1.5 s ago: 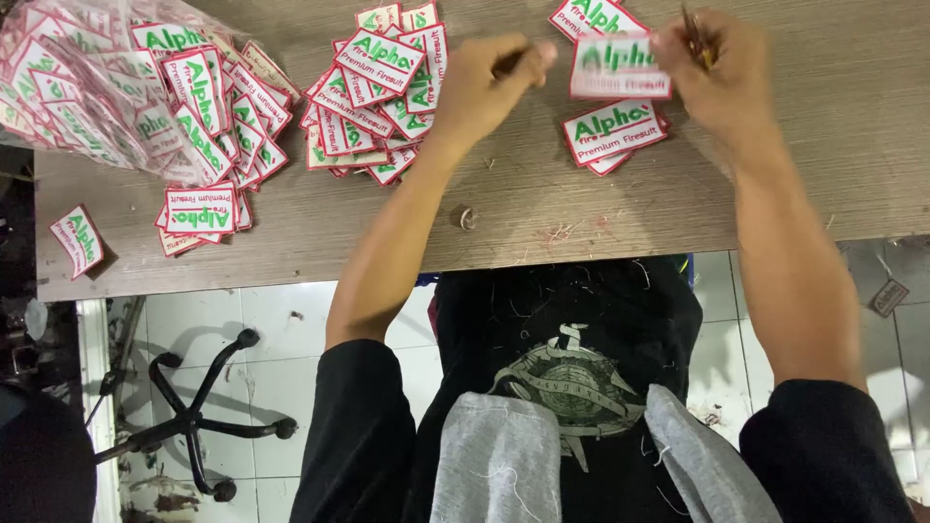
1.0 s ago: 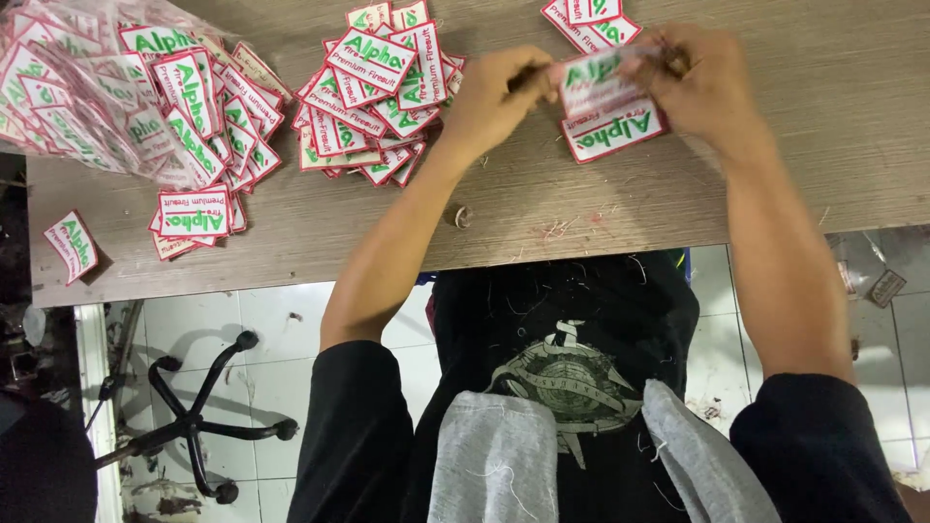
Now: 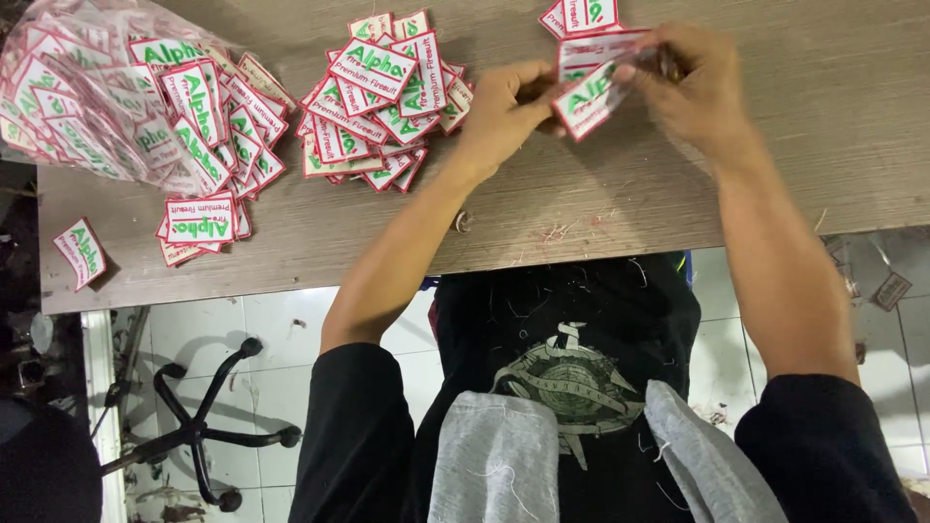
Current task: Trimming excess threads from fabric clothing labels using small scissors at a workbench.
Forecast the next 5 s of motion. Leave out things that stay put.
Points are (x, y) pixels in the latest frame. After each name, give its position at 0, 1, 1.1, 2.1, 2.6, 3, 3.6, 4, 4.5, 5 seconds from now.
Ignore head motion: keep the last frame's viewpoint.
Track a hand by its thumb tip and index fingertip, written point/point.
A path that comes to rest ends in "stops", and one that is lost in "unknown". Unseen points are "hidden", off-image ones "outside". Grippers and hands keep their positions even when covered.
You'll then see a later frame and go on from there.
yellow thread snips: (668, 61) outside outside hidden hidden (734, 32) (673, 118) (671, 168) (683, 208) (699, 276)
red-bordered Alpha label: (373, 68) (373, 68) (373, 68) (366, 66) outside (670, 23) (600, 165) (605, 147) (600, 207) (611, 292)
red-bordered Alpha label: (421, 74) (421, 74) (421, 74) (413, 81) (491, 58) (681, 139) stops
small bunch of Alpha labels: (599, 87) (569, 32) (559, 23) outside hidden hidden hidden hidden hidden hidden
left hand: (563, 99)/(577, 85) (580, 202)/(590, 178) (580, 199)/(593, 175) (577, 186)/(583, 183) (589, 185)/(599, 181) (577, 182)/(528, 180) (595, 155)/(578, 158) (608, 137)/(606, 119) (587, 205)/(586, 193) (608, 276)/(631, 266)
right hand: (619, 69)/(624, 55) (568, 36)/outside (561, 15)/outside (380, 70)/(427, 44) (492, 4)/outside (686, 42)/(686, 53) (607, 113)/(614, 103) (623, 166)/(633, 155) (618, 201)/(630, 212) (619, 242)/(637, 233)

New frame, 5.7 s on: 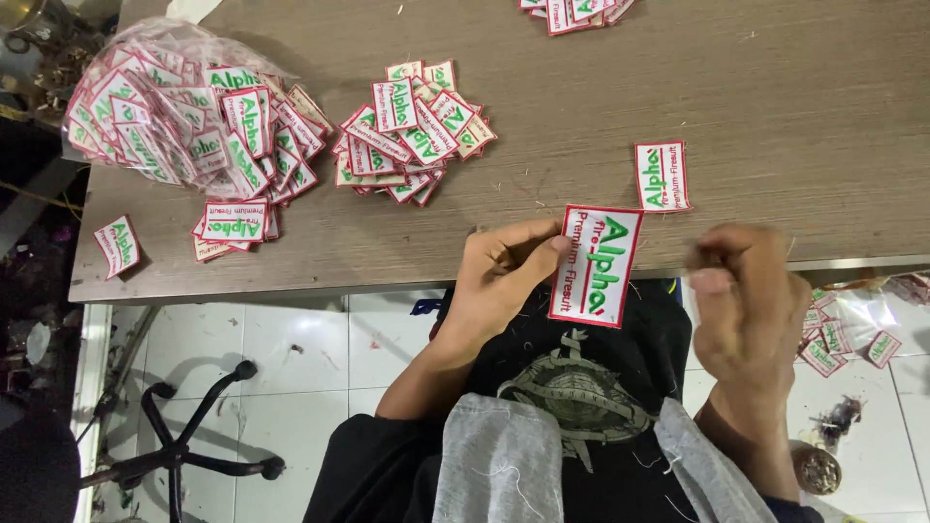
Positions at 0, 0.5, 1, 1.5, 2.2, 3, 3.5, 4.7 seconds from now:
yellow thread snips: (689, 261) (706, 261) (670, 262) (651, 265) (647, 273) (677, 239) (665, 248) (645, 259)
red-bordered Alpha label: (594, 266) (598, 264) (581, 234) (581, 246) (581, 251) (563, 243) (525, 239) (531, 250)
left hand: (564, 241)/(581, 226) (549, 238)/(580, 209) (564, 245)/(569, 249) (563, 251)/(571, 233) (564, 254)/(566, 241) (561, 257)/(549, 219) (555, 253)/(543, 267) (570, 261)/(565, 265)
right hand: (709, 275)/(709, 246) (650, 238)/(653, 247) (636, 271)/(683, 237) (616, 267)/(658, 252) (607, 271)/(650, 262) (619, 236)/(624, 251) (635, 258)/(672, 229) (615, 263)/(649, 240)

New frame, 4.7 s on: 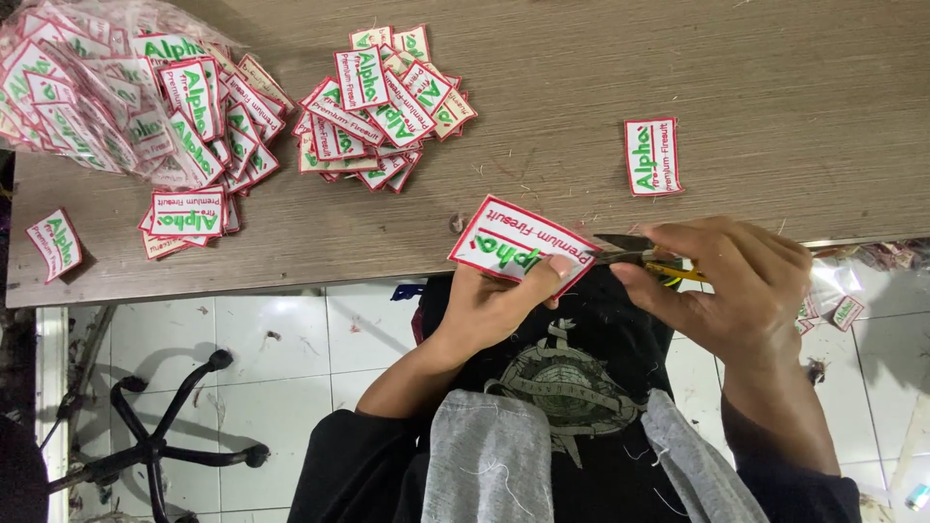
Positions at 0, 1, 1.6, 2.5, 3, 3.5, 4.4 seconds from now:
yellow thread snips: (648, 257) (651, 259) (650, 267) (628, 239) (644, 239) (617, 247) (629, 239)
red-bordered Alpha label: (523, 247) (523, 244) (522, 242) (504, 226) (506, 237) (516, 229) (529, 241)
left hand: (566, 259)/(560, 263) (566, 255)/(566, 258) (568, 250)/(560, 261) (541, 230)/(546, 213) (535, 243)/(535, 234) (546, 241)/(548, 231) (559, 250)/(563, 238)
right hand: (616, 262)/(653, 236) (623, 255)/(657, 247) (621, 267)/(659, 256) (605, 245)/(641, 228) (622, 259)/(633, 210) (595, 257)/(622, 234) (601, 255)/(639, 226)

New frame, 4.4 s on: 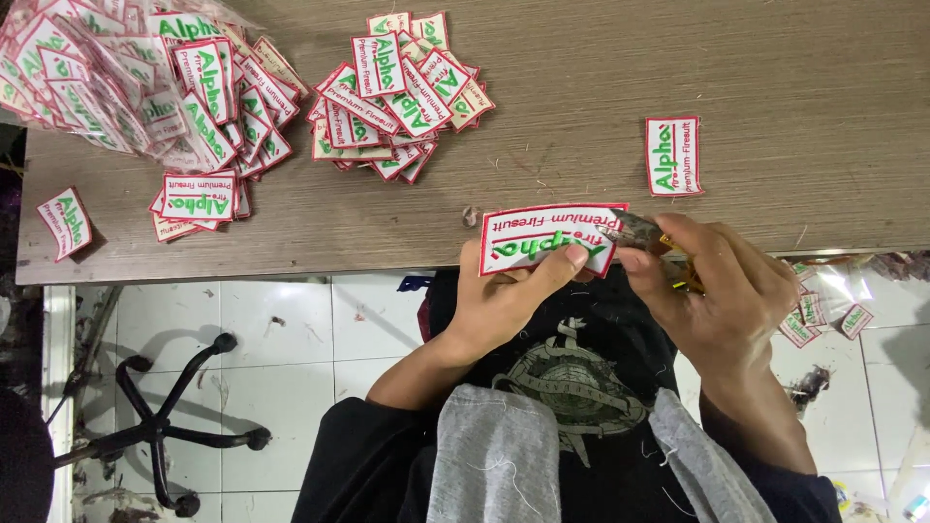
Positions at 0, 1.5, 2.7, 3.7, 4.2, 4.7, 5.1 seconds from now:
yellow thread snips: (654, 241) (675, 249) (672, 255) (671, 243) (648, 253) (625, 263) (690, 277)
red-bordered Alpha label: (551, 240) (562, 222) (590, 250) (609, 246) (581, 156) (594, 164) (611, 210)
left hand: (581, 250)/(586, 238) (612, 257)/(600, 236) (563, 221)/(576, 197) (587, 225)/(591, 222) (588, 235)/(598, 242) (595, 243)/(599, 251) (598, 257)/(605, 234)
right hand: (624, 256)/(665, 228) (623, 236)/(633, 225) (633, 277)/(668, 237) (643, 223)/(644, 224) (665, 265)/(623, 280) (637, 264)/(614, 310) (647, 233)/(647, 237)

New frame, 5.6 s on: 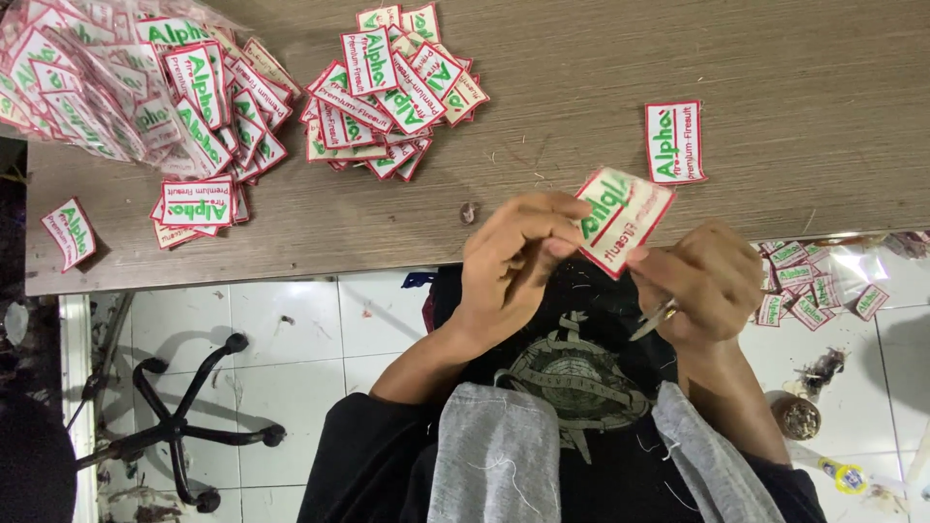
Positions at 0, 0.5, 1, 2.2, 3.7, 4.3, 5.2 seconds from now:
yellow thread snips: (658, 315) (620, 256) (625, 296) (614, 237) (633, 238) (635, 248) (641, 235)
red-bordered Alpha label: (620, 219) (602, 233) (577, 257) (586, 243) (592, 243) (600, 254) (603, 256)
left hand: (563, 240)/(575, 238) (534, 240)/(535, 247) (525, 230)/(532, 236) (538, 222)/(549, 235) (568, 218)/(569, 233) (574, 226)/(578, 225) (579, 233)/(583, 223)
right hand: (644, 251)/(635, 258) (595, 277)/(637, 259) (547, 323)/(648, 271) (598, 240)/(636, 247) (608, 243)/(648, 232) (616, 252)/(649, 255) (623, 240)/(646, 253)

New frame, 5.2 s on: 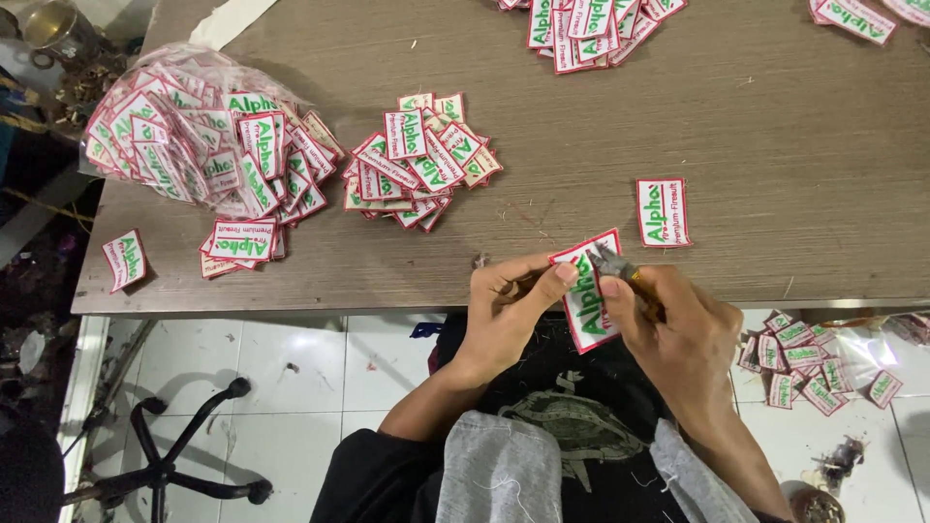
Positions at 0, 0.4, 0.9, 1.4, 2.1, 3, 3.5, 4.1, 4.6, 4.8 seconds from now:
yellow thread snips: (625, 276) (618, 279) (693, 291) (691, 294) (680, 226) (658, 217) (632, 257) (617, 271) (616, 282) (612, 278)
red-bordered Alpha label: (591, 291) (589, 295) (585, 297) (657, 343) (528, 278) (573, 252) (565, 251) (565, 255) stops
left hand: (571, 269)/(576, 262) (576, 267)/(579, 261) (572, 261)/(578, 259) (638, 327)/(644, 320) (521, 263)/(514, 254) (549, 262)/(555, 290) (555, 265)/(563, 274) stops
right hand: (609, 279)/(630, 292) (609, 287)/(636, 297) (665, 305)/(680, 292) (695, 229)/(661, 170) (688, 214)/(610, 214) (675, 224)/(619, 214) (617, 275)/(633, 235) (598, 272)/(623, 265) (599, 284)/(620, 273) (597, 285)/(615, 270)

